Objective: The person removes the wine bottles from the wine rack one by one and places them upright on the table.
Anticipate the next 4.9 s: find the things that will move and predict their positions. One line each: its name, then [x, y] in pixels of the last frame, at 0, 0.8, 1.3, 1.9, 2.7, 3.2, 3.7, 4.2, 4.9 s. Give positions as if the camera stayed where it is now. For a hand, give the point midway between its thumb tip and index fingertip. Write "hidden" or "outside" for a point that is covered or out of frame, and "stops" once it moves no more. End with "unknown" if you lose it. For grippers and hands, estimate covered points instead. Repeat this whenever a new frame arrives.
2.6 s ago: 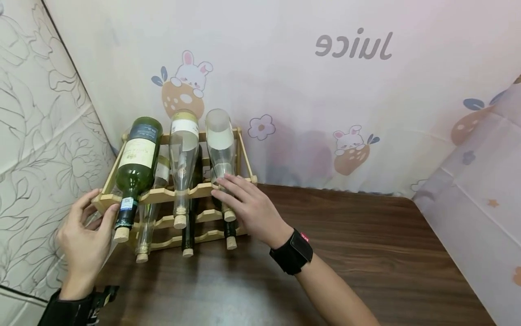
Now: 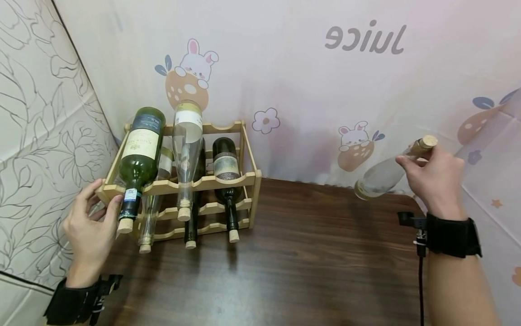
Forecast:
clear glass wine bottle: [388, 173] [405, 189] [404, 184] stops
right hand: [415, 156] [440, 167] [438, 160] [439, 157] [471, 149] [374, 153] [241, 197] [190, 199] [184, 188]

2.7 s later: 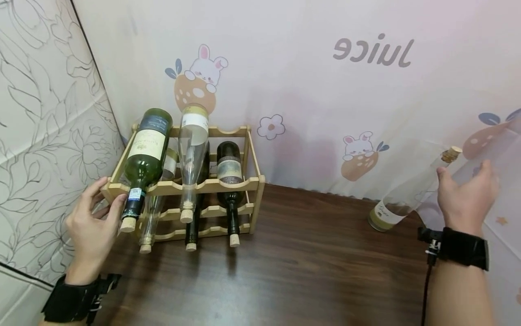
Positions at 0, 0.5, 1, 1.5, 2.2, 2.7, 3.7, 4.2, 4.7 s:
clear glass wine bottle: [193, 154] [193, 154] [193, 154] [193, 154] [193, 152] [193, 148] [235, 133] [310, 132] [347, 153]
right hand: [477, 163] [379, 163] [244, 201] [193, 201] [188, 190] [193, 180] [246, 155] [330, 132] [372, 142]

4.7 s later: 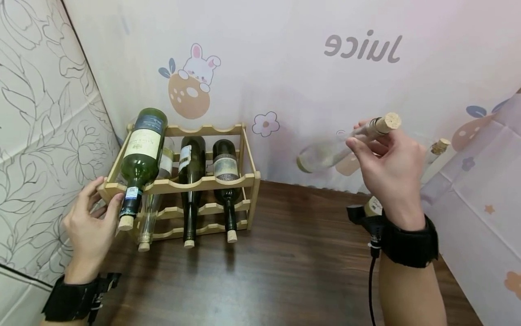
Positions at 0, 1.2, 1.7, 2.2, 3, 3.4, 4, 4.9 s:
clear glass wine bottle: [339, 148] [359, 183] [360, 181] stops
right hand: [362, 136] [384, 159] [386, 154] [385, 151] [385, 151] [387, 152] [393, 142] [215, 185]

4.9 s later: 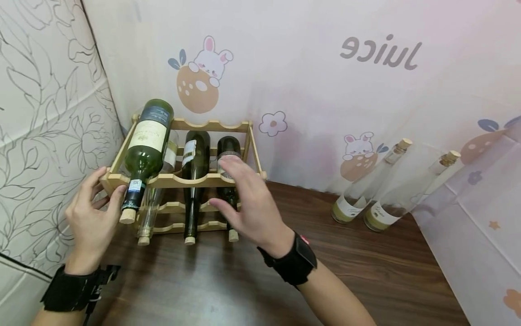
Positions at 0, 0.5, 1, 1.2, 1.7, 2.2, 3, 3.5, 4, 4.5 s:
green wine bottle with cream and blue label: [146, 152] [146, 152] [146, 151] [146, 151] [146, 151] [152, 141] [263, 123] [340, 137] [343, 166] [336, 179]
right hand: [222, 184] [151, 187] [133, 181] [136, 178] [142, 180] [149, 163] [271, 140] [359, 134] [362, 152] [357, 162]

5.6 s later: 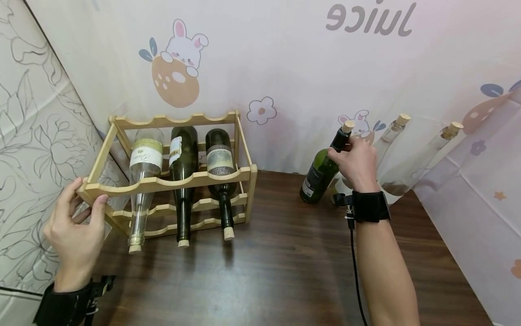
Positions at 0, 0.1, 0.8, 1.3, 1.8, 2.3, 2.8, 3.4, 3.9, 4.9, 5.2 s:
right hand: [345, 147] [345, 146] [346, 143] [346, 144] [346, 145] [348, 139] [281, 195] [237, 215] [232, 201] [226, 202] [229, 206]

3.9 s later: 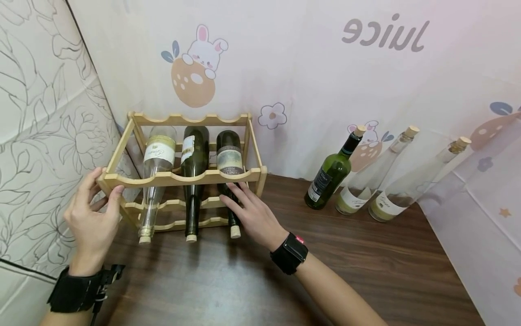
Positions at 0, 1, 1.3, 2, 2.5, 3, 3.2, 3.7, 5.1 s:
dark wine bottle with gray label: [230, 177] [229, 176] [232, 180] [238, 204] [247, 228] [267, 249] [285, 253] [335, 226] [430, 221]
right hand: [241, 201] [235, 201] [237, 205] [245, 235] [258, 265] [287, 278] [304, 268] [355, 222] [462, 204]

